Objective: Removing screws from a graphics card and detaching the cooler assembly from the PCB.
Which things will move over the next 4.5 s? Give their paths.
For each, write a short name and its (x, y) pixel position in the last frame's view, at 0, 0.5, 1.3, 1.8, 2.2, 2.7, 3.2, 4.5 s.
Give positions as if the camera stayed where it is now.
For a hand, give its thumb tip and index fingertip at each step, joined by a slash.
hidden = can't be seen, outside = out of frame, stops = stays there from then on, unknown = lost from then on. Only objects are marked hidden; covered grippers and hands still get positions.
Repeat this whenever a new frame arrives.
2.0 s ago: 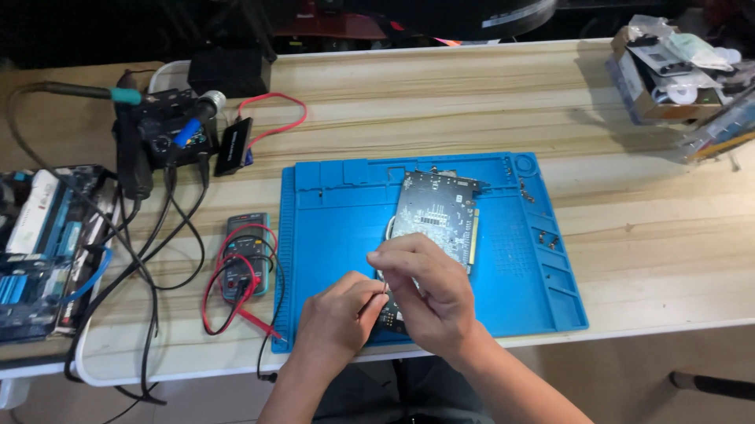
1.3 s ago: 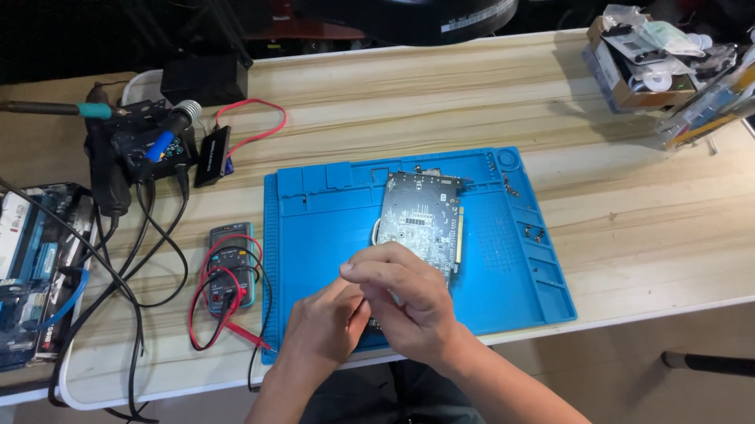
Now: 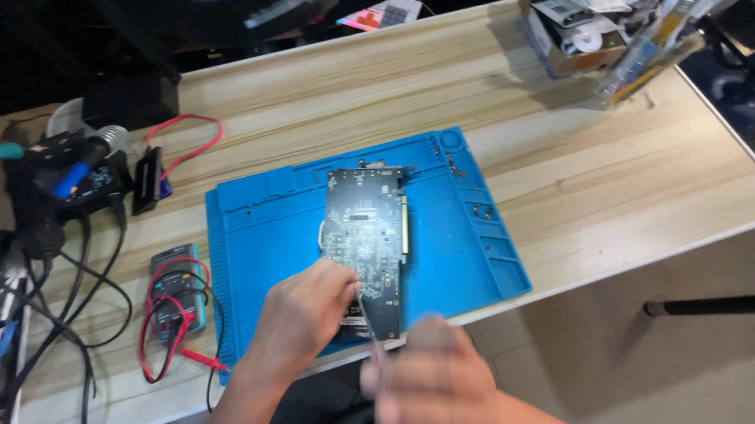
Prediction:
black ASUS graphics card: (363, 251) (363, 251) (363, 252) (366, 249) (364, 251) (350, 247) (355, 245) (348, 301)
red-handled screwdriver: (376, 347) (402, 346) (429, 345) (431, 337) (424, 344) (421, 346) (436, 351) (392, 237)
left hand: (355, 287)/(351, 291) (500, 239)/(490, 243) (303, 272)/(300, 250) (315, 294)/(317, 274) (320, 294)/(319, 277) (389, 327)/(297, 264) (394, 305)/(308, 244) (328, 362)/(332, 281)

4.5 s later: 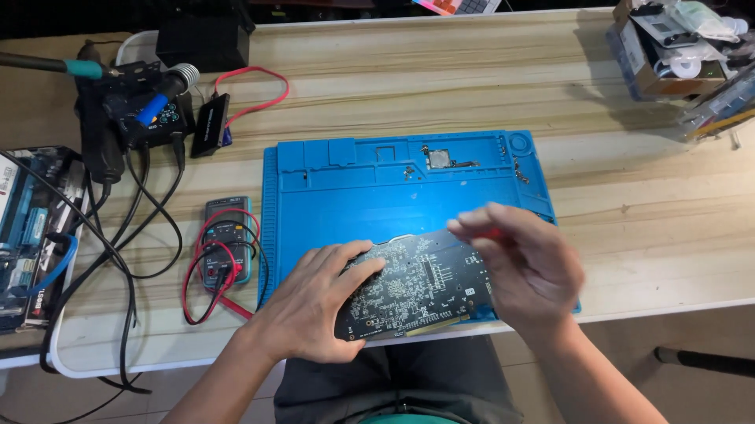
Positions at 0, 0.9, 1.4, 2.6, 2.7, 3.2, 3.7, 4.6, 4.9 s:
red-handled screwdriver: (474, 233) (432, 205) (427, 202) (418, 203) (415, 200) (424, 198) (416, 202) (422, 212) (416, 211)
left hand: (361, 345)/(383, 265) (421, 228)/(421, 229) (418, 224)/(404, 243) (422, 212)/(435, 211) (426, 216)/(427, 215) (423, 210)/(430, 215) (433, 215)/(420, 215) (414, 238)/(407, 243) (415, 237)/(402, 240)
right hand: (482, 245)/(495, 214) (418, 207)/(424, 176) (413, 201)/(422, 173) (415, 199)/(410, 181) (413, 198)/(400, 179) (405, 200)/(406, 174) (411, 195)/(408, 183) (419, 196)/(413, 184) (413, 206)/(403, 194)

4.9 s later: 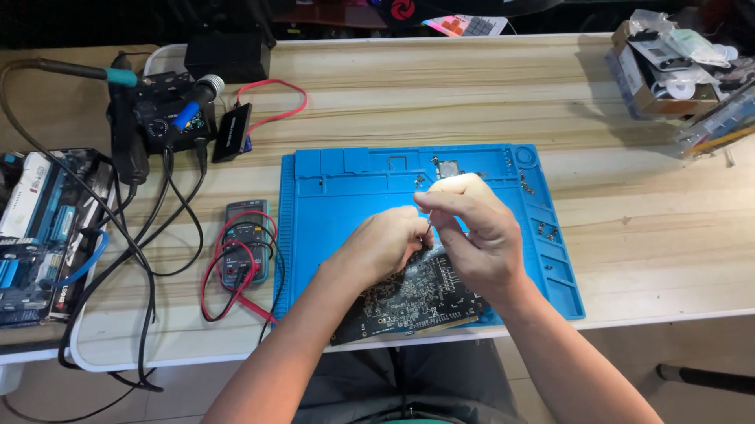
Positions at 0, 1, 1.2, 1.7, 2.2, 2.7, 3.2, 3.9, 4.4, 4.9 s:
red-handled screwdriver: (431, 216) (436, 214) (438, 214) (447, 203) (678, 274) outside (669, 348) (536, 351) (554, 312) (530, 302)
left hand: (423, 244)/(411, 247) (423, 246)/(418, 247) (424, 243)/(419, 245) (431, 242)/(414, 246) (495, 245)/(484, 248) (544, 248)/(552, 265) (499, 247)/(480, 237) (401, 340)/(399, 248) (400, 339)/(399, 252) (401, 339)/(397, 255)
right hand: (427, 211)/(419, 199) (434, 200)/(425, 186) (437, 199)/(432, 189) (443, 196)/(441, 176) (696, 274)/(744, 271) outside (688, 338)/(698, 324) (539, 351)/(538, 319) (571, 322)/(599, 307) (543, 310)/(565, 296)

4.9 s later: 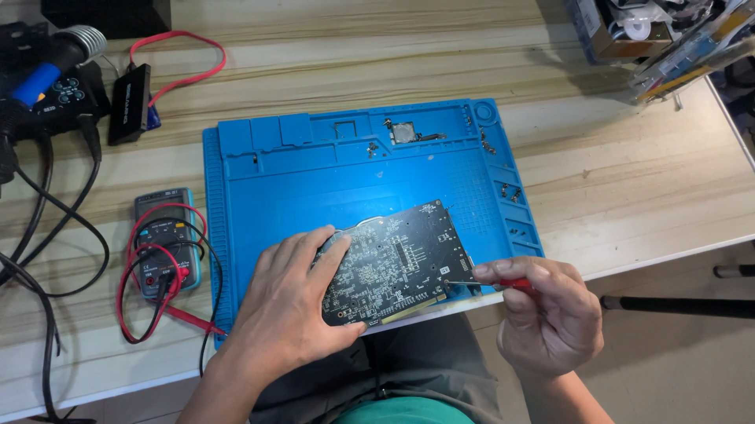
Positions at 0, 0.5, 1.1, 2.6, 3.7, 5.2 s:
black ASUS graphics card: (369, 271) (368, 271) (370, 271) (346, 258) (338, 262) (339, 260)
red-handled screwdriver: (501, 284) (501, 278) (493, 293) (450, 250) (442, 257) (458, 257)
left hand: (362, 330)/(349, 238) (361, 330)/(348, 239) (363, 336)/(350, 236) (337, 318)/(301, 236) (395, 304)/(393, 293) (418, 273)/(418, 265)
right hand: (516, 290)/(540, 275) (519, 285)/(539, 267) (487, 292)/(522, 285) (475, 246)/(458, 227) (454, 247)/(439, 243) (453, 258)/(456, 241)

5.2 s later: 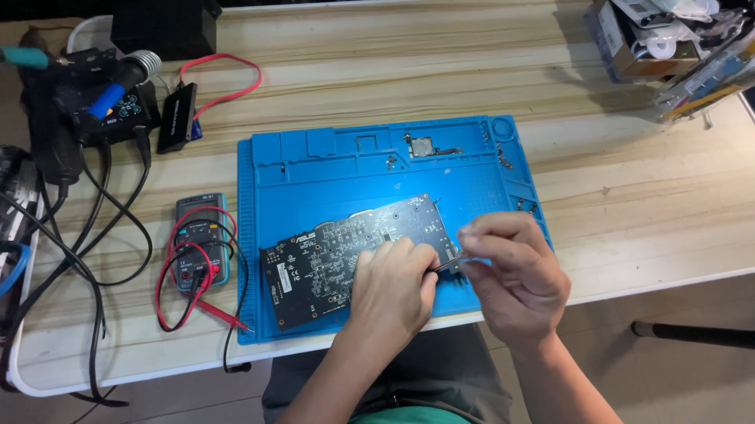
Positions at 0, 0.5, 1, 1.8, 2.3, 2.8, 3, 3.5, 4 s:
red-handled screwdriver: (467, 258) (472, 252) (473, 251) (482, 254) (484, 256) (557, 288) (667, 324) (708, 367) (612, 343)
left hand: (432, 277)/(433, 269) (430, 274)/(432, 272) (435, 268)/(426, 275) (435, 268)/(432, 276) (436, 264)/(423, 277) (429, 257)/(424, 277) (464, 257)/(459, 283) (534, 244)/(535, 249) (504, 209)/(488, 193)
right hand: (463, 259)/(466, 242) (481, 252)/(473, 232) (483, 250)/(476, 231) (487, 253)/(494, 241) (489, 258)/(491, 250) (583, 291)/(600, 288) (732, 375)/outside outside (624, 341)/(638, 326)

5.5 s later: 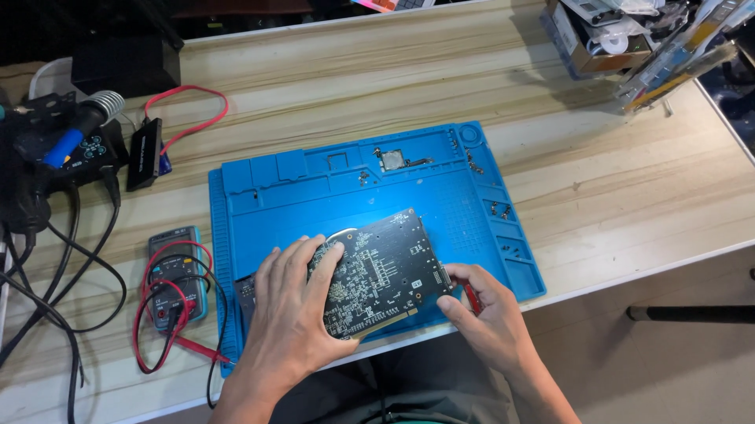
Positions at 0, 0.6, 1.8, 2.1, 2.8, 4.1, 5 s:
red-handled screwdriver: (471, 296) (474, 299) (427, 216) (425, 216) (422, 194) (431, 202) (435, 197)
left hand: (360, 340)/(339, 247) (359, 346)/(348, 255) (359, 352)/(347, 257) (360, 351)/(346, 258) (357, 353)/(346, 256) (381, 273)/(384, 250) (404, 230)/(405, 228)
right hand: (441, 296)/(436, 272) (443, 305)/(435, 273) (461, 187)/(446, 205) (461, 189)/(446, 208) (421, 183)/(414, 161) (429, 189)/(423, 165) (430, 186)/(423, 167)

